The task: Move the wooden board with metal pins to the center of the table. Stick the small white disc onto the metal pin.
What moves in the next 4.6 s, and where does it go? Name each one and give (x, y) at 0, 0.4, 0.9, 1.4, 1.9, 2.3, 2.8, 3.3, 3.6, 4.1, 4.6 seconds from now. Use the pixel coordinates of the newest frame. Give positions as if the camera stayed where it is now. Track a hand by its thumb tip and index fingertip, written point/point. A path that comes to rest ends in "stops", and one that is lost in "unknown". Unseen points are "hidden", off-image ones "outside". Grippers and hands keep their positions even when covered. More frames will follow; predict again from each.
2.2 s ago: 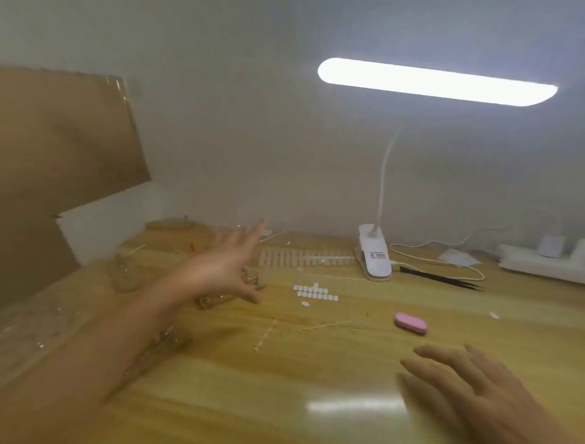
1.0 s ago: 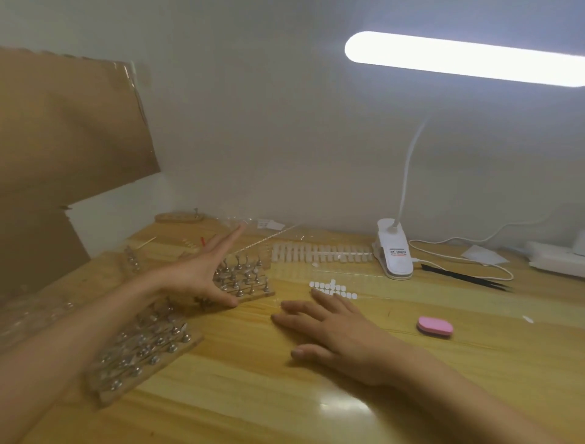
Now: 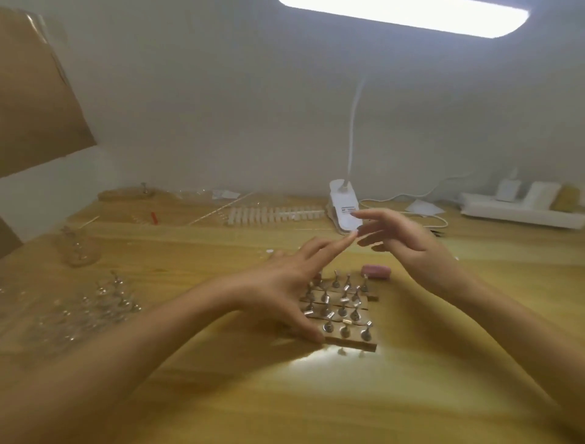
wooden board with metal pins: (335, 315) (365, 312) stops
pink oval case: (376, 272) (376, 272) (380, 270) (391, 269) (407, 244) (381, 263) (376, 264) (398, 262) (399, 261) (401, 262) (429, 229)
clear plastic strip of nail tips: hidden hidden hidden hidden hidden hidden hidden hidden (283, 212) (294, 200) (317, 220)
left hand: (327, 339)/(357, 233) (358, 338)/(356, 225) (336, 342)/(338, 244) (309, 268)/(315, 244) (294, 264)/(308, 246) (290, 265)/(307, 247) (268, 223)/(277, 206) (268, 217)/(275, 210) (273, 218)/(277, 208) (258, 185)/(267, 186) (375, 248)/(379, 243)
right hand: (386, 236)/(355, 216) (391, 272)/(375, 241) (391, 272)/(376, 261) (404, 274)/(380, 262) (409, 246)/(406, 225) (404, 267)/(388, 254) (400, 272)/(376, 256) (395, 268)/(396, 263) (396, 267)/(398, 262) (395, 272)/(402, 266) (424, 236)/(424, 233)

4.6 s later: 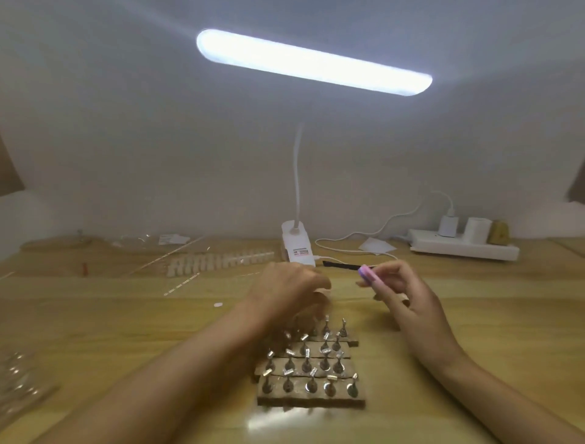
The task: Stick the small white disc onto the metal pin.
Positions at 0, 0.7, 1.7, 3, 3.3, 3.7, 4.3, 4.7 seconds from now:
pink oval case: (367, 274) (356, 309) (346, 312) stops
clear plastic strip of nail tips: (264, 265) (306, 306) stops
left hand: (325, 292)/(330, 286) (265, 332)/(291, 310) (260, 354)/(277, 306) (260, 385)/(268, 360) (268, 375)/(269, 367) (267, 371)/(259, 368) (263, 367)/(264, 367) (267, 372)/(263, 368)
right hand: (369, 278)/(369, 275) (356, 312)/(356, 305) (353, 341)/(330, 298) (367, 396)/(346, 310) (364, 397)/(342, 310) (346, 399)/(324, 327) (328, 342)/(335, 339) (336, 335)/(335, 340)

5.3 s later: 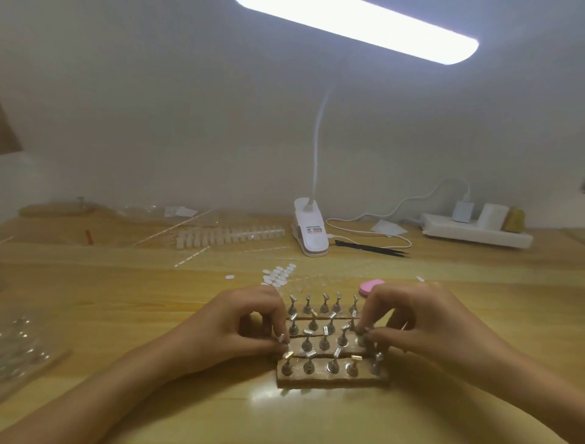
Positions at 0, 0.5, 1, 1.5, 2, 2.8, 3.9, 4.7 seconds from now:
metal pin: (282, 339) (258, 283) (267, 268) (341, 291) (359, 340) hidden (357, 341) (357, 341)
metal pin: (363, 337) (292, 321) (280, 346) (280, 346) (284, 341) (272, 339) (302, 306) (280, 301)
left hand: (292, 347)/(283, 343) (268, 295)/(260, 289) (274, 275)/(266, 268) (296, 316)/(295, 285) (290, 349)/(287, 315) (291, 331)/(282, 292) (301, 306)/(282, 273) (290, 310)/(284, 279)
right hand: (365, 337)/(364, 331) (293, 325)/(294, 314) (286, 305)/(280, 292) (346, 296)/(330, 288) (358, 344)/(356, 324) (275, 333)/(275, 322) (303, 321)/(308, 327) (350, 257)/(357, 261)

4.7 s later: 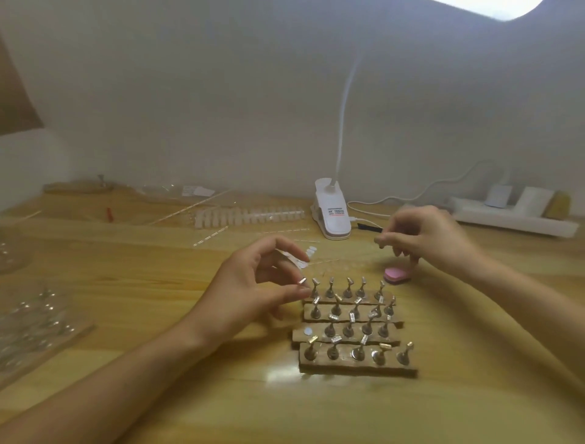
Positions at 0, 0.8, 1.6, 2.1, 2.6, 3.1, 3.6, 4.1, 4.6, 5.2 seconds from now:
metal pin: (303, 285) (313, 308) (305, 315) (305, 316) (303, 314) (292, 263) (291, 265) (292, 268) (303, 277) (302, 278)
small white disc: hidden hidden hidden (286, 254) (289, 251) (302, 252) (298, 262) (298, 264) (307, 273) (312, 266)
left hand: (314, 295)/(307, 261) (321, 323)/(310, 288) (310, 322)/(304, 298) (312, 324)/(303, 301) (312, 326)/(307, 301) (310, 263)/(289, 220) (313, 260)/(292, 224) (318, 260)/(295, 225) (315, 280)/(305, 230) (313, 284)/(344, 208)
right hand: (375, 241)/(383, 245) (303, 246)/(293, 246) (293, 250)/(284, 249) (293, 248)/(284, 248) (292, 243)/(293, 242) (308, 253)/(309, 258) (304, 259)/(306, 266) (302, 263)/(309, 266) (308, 279)/(318, 274) (313, 278)/(311, 284)

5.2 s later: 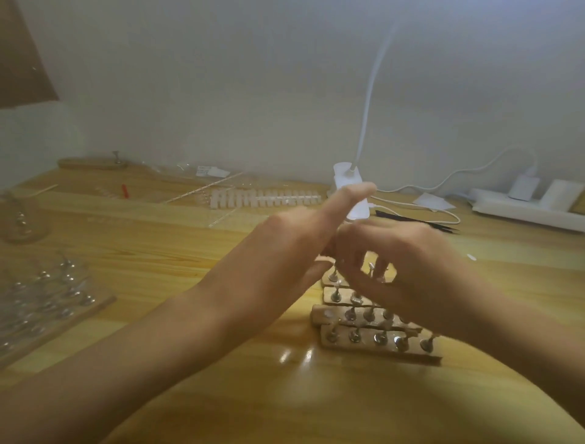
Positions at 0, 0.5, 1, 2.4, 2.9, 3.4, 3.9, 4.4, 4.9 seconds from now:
metal pin: (329, 258) (342, 240) (342, 243) (345, 245) (348, 239) (346, 243) (341, 236) (348, 248) (347, 269)
small white disc: (340, 247) (347, 239) (347, 242) (349, 243) (354, 233) (350, 237) (346, 234) (353, 245) (358, 243)
left hand: (338, 267)/(377, 188) (348, 243)/(349, 165) (345, 252)/(351, 177) (351, 246)/(340, 191) (351, 244)/(342, 198) (347, 248)/(345, 204) (339, 235)/(337, 199) (352, 245)/(344, 202) (344, 265)/(346, 241)
right hand: (339, 260)/(336, 266) (355, 249)/(351, 245) (354, 246)/(347, 245) (345, 250)/(348, 248) (353, 235)/(355, 240) (348, 242)/(351, 241) (352, 237)/(347, 237) (357, 248)/(354, 246) (347, 264)/(360, 273)

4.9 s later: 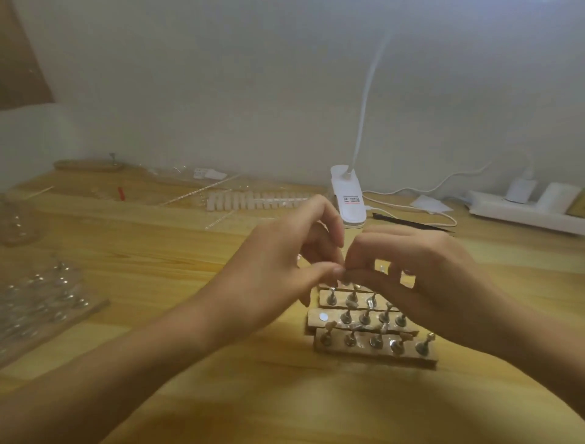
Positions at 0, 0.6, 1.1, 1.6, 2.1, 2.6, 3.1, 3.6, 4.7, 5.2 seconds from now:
metal pin: (342, 272) (351, 242) (342, 254) (343, 258) (344, 259) (344, 260) (345, 258) (346, 253) (348, 243) (351, 251)
small white disc: (352, 245) (357, 242) (351, 249) (352, 253) (354, 255) (354, 255) (355, 254) (359, 250) (363, 245) (367, 250)
left hand: (339, 267)/(340, 244) (350, 244)/(343, 253) (350, 257)/(337, 265) (343, 258)/(333, 268) (343, 262)/(335, 271) (345, 262)/(336, 270) (346, 261)/(336, 269) (348, 252)/(339, 263) (353, 241)/(344, 249) (357, 246)/(343, 256)
right hand: (341, 266)/(354, 275) (380, 235)/(369, 251) (352, 248)/(358, 272) (353, 252)/(358, 276) (356, 253)/(367, 280) (356, 253)/(369, 278) (362, 249)/(368, 278) (361, 243)/(372, 277) (359, 233)/(355, 253) (367, 243)/(371, 277)

